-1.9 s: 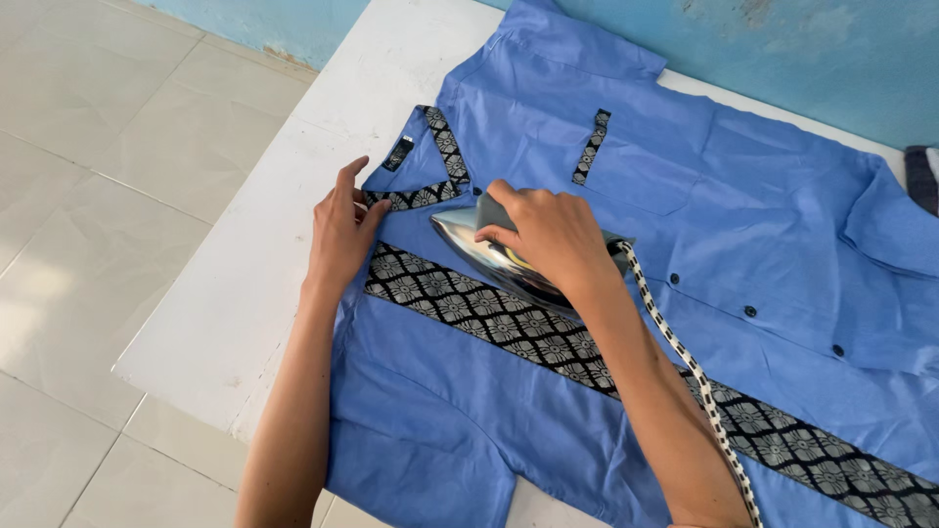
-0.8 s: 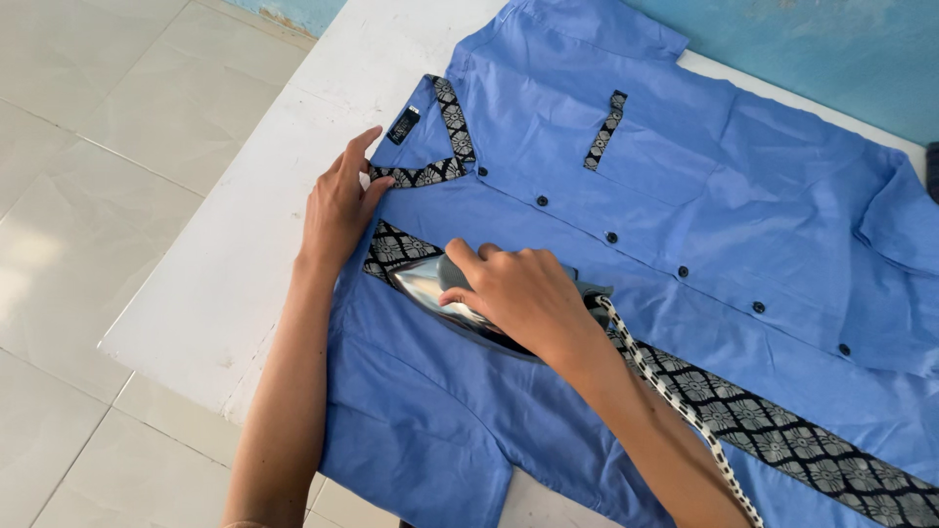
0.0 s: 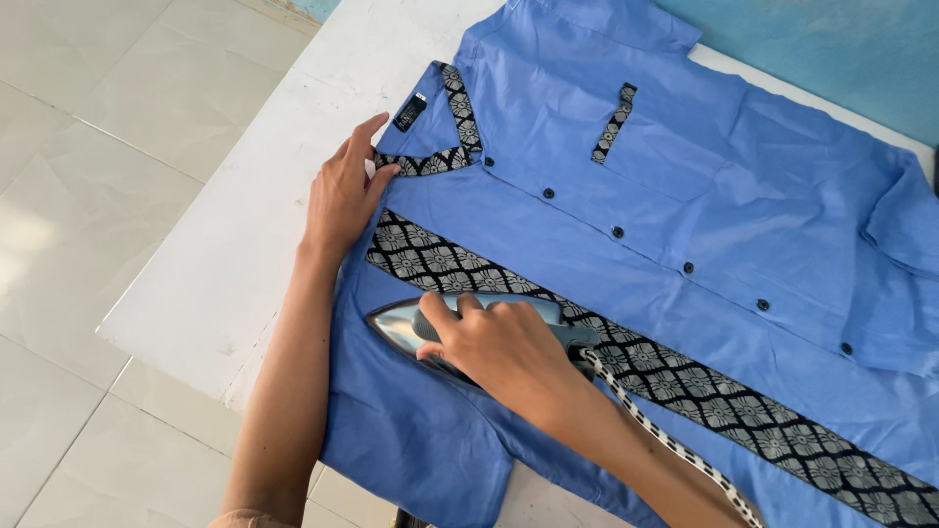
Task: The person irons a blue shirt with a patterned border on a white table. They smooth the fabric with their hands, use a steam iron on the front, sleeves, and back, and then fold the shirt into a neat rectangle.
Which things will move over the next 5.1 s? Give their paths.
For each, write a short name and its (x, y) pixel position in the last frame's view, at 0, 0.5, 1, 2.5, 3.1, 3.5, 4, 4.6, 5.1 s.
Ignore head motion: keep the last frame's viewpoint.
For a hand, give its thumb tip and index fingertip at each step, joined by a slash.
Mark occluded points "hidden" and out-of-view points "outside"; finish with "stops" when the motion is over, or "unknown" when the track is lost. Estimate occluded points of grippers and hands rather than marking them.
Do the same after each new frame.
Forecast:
grey and chrome iron: (469, 339) (520, 353) (532, 377) (571, 298) (596, 293) (623, 313) (621, 344) (601, 377) (577, 426)
left hand: (397, 168)/(382, 113) (396, 167)/(379, 112) (391, 166)/(375, 113) (439, 220)/(450, 175) (482, 239)/(496, 190) (483, 240)/(496, 189) (481, 242)/(495, 192) (488, 265)/(500, 215) (489, 262)/(502, 214)
right hand: (417, 360)/(444, 302) (464, 365)/(507, 322) (475, 386)/(520, 342) (534, 264)/(583, 240) (564, 255)/(611, 238) (596, 272)/(642, 254) (575, 317)/(617, 279) (549, 365)/(590, 329) (519, 426)/(559, 383)

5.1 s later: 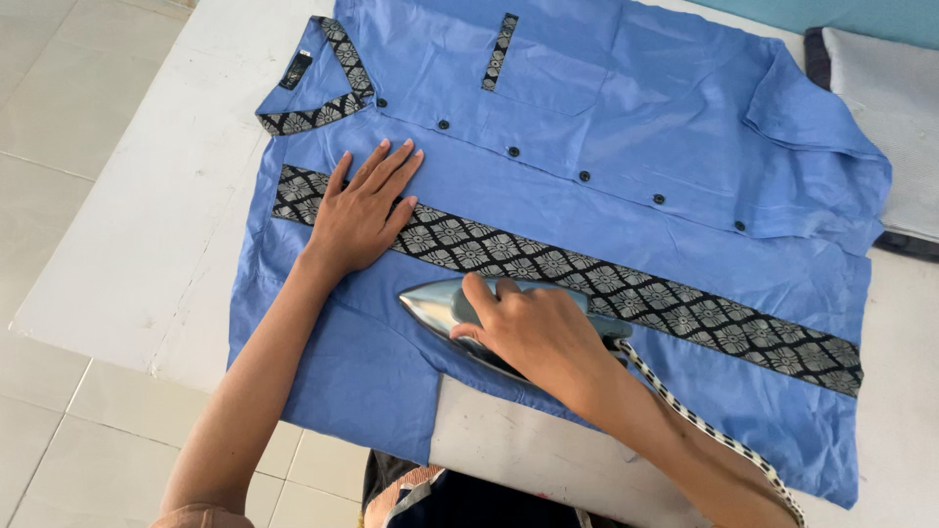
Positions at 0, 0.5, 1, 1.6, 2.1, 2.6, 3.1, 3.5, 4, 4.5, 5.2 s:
grey and chrome iron: (508, 329) (542, 356) (576, 374) (606, 317) (593, 276) (653, 287) (675, 298) (629, 327) (593, 369) (692, 390) (644, 317)
left hand: (411, 201)/(416, 154) (408, 201)/(416, 153) (405, 198)/(414, 151) (439, 195)/(473, 151) (476, 204)/(488, 160) (476, 201)/(488, 158) (514, 235)/(530, 189) (506, 228)/(528, 189) (499, 230)/(521, 191) (504, 227)/(525, 190) (521, 213)/(536, 169)
right hand: (456, 339)/(486, 294) (494, 376)/(527, 326) (529, 389)/(563, 342) (561, 307)/(599, 266) (558, 239)/(608, 217) (626, 245)/(680, 241) (647, 260)/(700, 237) (579, 321)/(621, 287) (531, 391)/(575, 351) (631, 393)/(679, 352) (592, 297)/(650, 273)

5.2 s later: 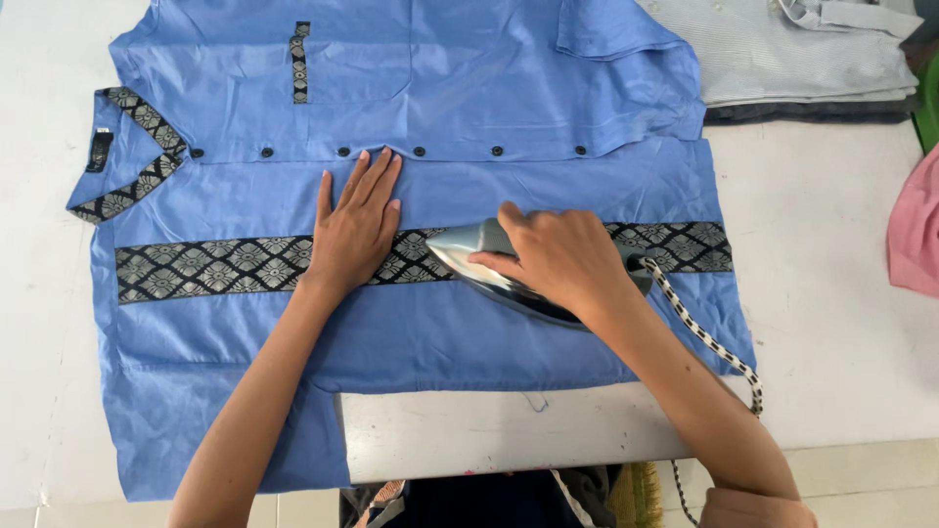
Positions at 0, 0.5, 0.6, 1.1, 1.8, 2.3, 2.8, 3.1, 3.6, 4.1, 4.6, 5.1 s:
grey and chrome iron: (528, 267) (506, 226) (527, 222) (551, 216) (625, 214) (632, 210) (631, 215) (610, 251) (600, 283) (648, 289) (653, 286) (650, 265)
left hand: (393, 205)/(393, 159) (390, 207)/(383, 163) (391, 208)/(384, 164) (389, 208)/(382, 164) (449, 198)/(440, 148) (448, 196)/(440, 145) (450, 195)/(441, 144) (446, 196)/(438, 144) stops
right hand: (474, 263)/(523, 225) (457, 203)/(499, 160) (476, 195)/(525, 171) (502, 185)/(548, 155) (582, 185)/(636, 173) (590, 184)/(640, 163) (587, 198)/(637, 182) (561, 263)/(588, 223) (554, 320)/(574, 270) (601, 317)/(634, 273) (603, 310)/(640, 267) (598, 257)/(638, 217)

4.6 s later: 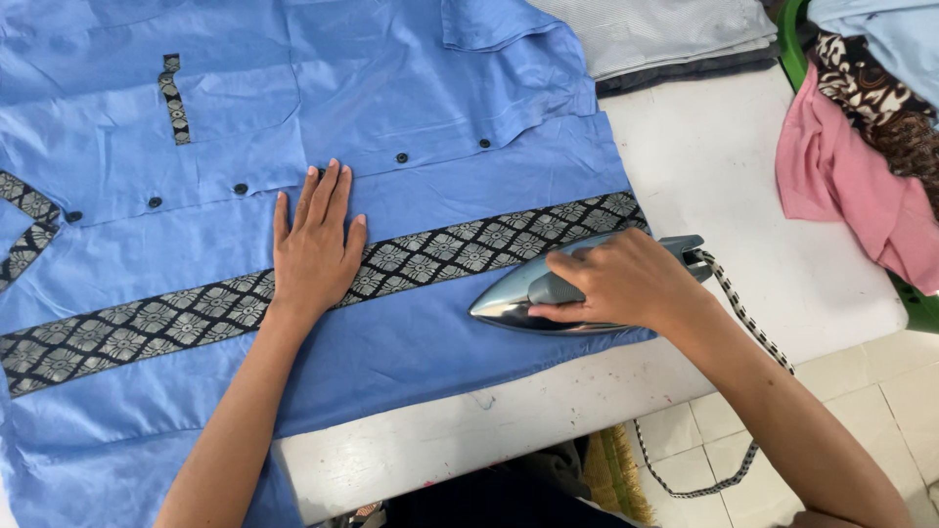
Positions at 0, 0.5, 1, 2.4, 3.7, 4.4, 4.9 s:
grey and chrome iron: (581, 285) (574, 265) (559, 246) (546, 238) (683, 226) (641, 253) (803, 165)
left hand: (360, 222)/(342, 170) (360, 222)/(342, 170) (360, 221)/(343, 171) (421, 194)/(414, 147) (420, 191)/(416, 143) (469, 223)/(465, 168) (522, 208)/(521, 148)
right hand: (539, 316)/(567, 267) (524, 266)/(557, 220) (515, 211)/(569, 196) (511, 192)/(565, 179) (668, 173)/(733, 182) (620, 203)/(676, 212) (824, 172)/(862, 179)

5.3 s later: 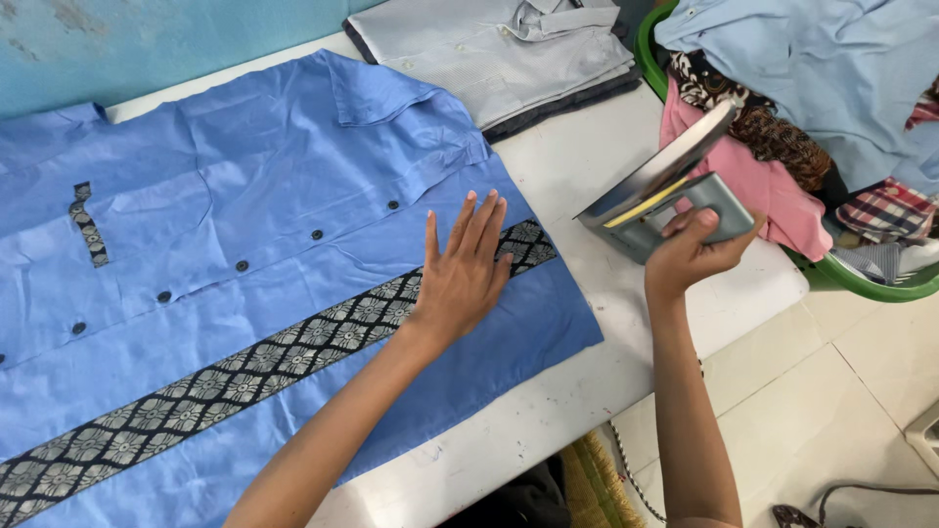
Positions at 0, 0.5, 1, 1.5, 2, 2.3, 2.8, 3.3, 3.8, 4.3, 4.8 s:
grey and chrome iron: (672, 194) (648, 224) (648, 224) (648, 224) (648, 224) (648, 224) (648, 224) (648, 224) (659, 185) (293, 251) (147, 414)
blue shirt with patterned border: (214, 307) (214, 307) (263, 301) (250, 225) (206, 224) stops
left hand: (508, 259)/(497, 204) (367, 304)/(352, 248) (172, 403)/(133, 360) (142, 295)/(107, 258) (88, 361)/(62, 321) (78, 406)/(46, 369) (133, 366)/(92, 323) (430, 256)/(434, 203) (498, 241)/(505, 192) (43, 359)/(44, 322) (23, 412)/(6, 383)
right hand: (715, 210)/(735, 197) (730, 266)/(756, 246) (391, 279)/(380, 224) (358, 179)/(349, 134) (245, 290)/(216, 251) (175, 484)/(102, 448) (301, 410)/(246, 373) (678, 226)/(761, 226) (694, 206)/(723, 188) (292, 236)/(324, 202) (67, 436)/(87, 389)

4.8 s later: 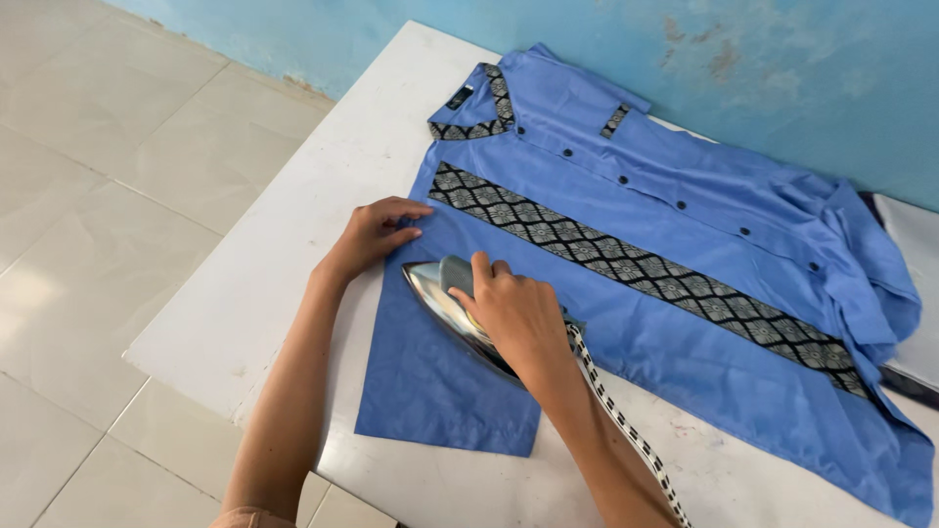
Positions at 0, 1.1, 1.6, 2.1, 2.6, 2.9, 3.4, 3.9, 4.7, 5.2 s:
grey and chrome iron: (481, 312) (457, 339) (479, 300) (465, 330) (476, 340) (496, 345) (478, 380) (748, 355) outside outside
left hand: (418, 234)/(428, 210) (419, 230)/(426, 204) (421, 229)/(428, 203) (419, 228)/(428, 202) (422, 228)/(432, 201) (423, 227)/(434, 201) (423, 226)/(435, 202) (447, 232)/(470, 214) (832, 467)/(886, 492) (712, 388)/(755, 382)
right hand: (452, 289)/(489, 273) (429, 339)/(458, 309) (448, 286)/(487, 270) (438, 334)/(466, 302) (449, 342)/(480, 306) (472, 345)/(500, 311) (458, 412)/(478, 375) (780, 374)/(825, 390) outside outside

